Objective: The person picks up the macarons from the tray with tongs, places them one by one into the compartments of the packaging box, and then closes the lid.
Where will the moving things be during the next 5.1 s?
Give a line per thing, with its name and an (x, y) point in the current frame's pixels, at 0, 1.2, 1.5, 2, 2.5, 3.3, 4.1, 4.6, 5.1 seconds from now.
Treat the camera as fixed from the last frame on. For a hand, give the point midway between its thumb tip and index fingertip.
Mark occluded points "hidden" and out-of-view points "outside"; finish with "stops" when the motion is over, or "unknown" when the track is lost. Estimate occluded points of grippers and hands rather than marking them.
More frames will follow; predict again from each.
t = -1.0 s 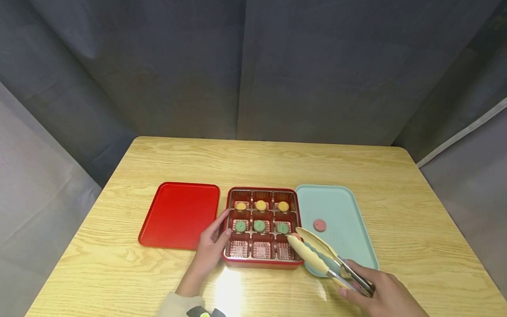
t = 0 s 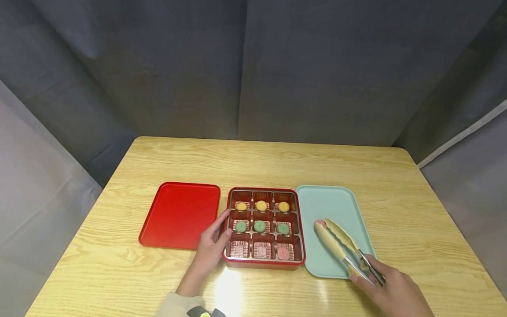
cream-tipped metal tongs: (353, 257) (345, 253) (339, 254) (317, 263) (310, 268) (321, 256) (371, 234) (403, 229) (405, 228)
pink macaron: (320, 225) (314, 220) (305, 219) (277, 234) (263, 252) stops
right hand: (364, 261) (355, 260) (349, 260) (326, 266) (318, 270) (329, 256) (376, 238) (402, 239) (403, 236)

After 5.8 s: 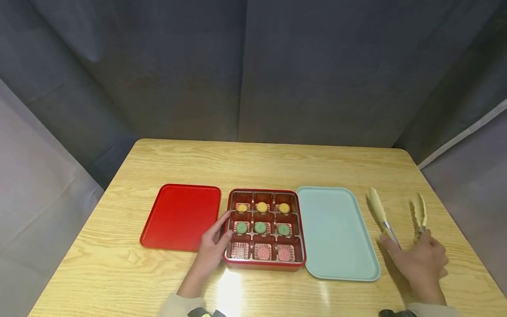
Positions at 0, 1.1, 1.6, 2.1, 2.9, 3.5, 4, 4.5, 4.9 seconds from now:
red square box lid: (181, 217) (181, 217) (182, 218) (175, 215) (236, 206) (262, 228) (267, 235) (270, 228) (274, 221)
left hand: (240, 219) (170, 222) (173, 229) (166, 229) (226, 224) (251, 246) (247, 243) (241, 232) (240, 228)
right hand: (405, 230) (197, 251) (199, 245) (196, 244) (262, 234) (294, 255) (306, 256) (317, 241) (322, 232)

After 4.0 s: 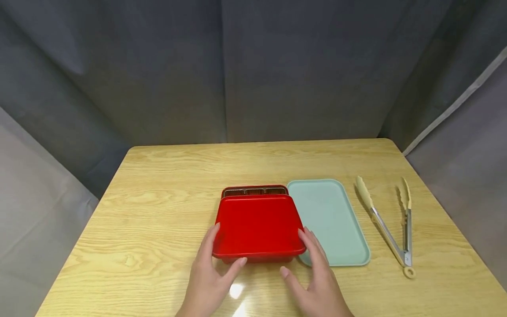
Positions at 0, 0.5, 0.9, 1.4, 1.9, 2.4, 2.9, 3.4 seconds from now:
red square box lid: (258, 226) (259, 218) (261, 211) (260, 216) (258, 205) (258, 212) (257, 219) (258, 220)
left hand: (240, 236) (232, 225) (231, 220) (230, 212) (235, 192) (248, 201) (247, 209) (245, 206)
right hand: (296, 244) (304, 228) (307, 218) (305, 212) (294, 185) (284, 199) (280, 205) (280, 207)

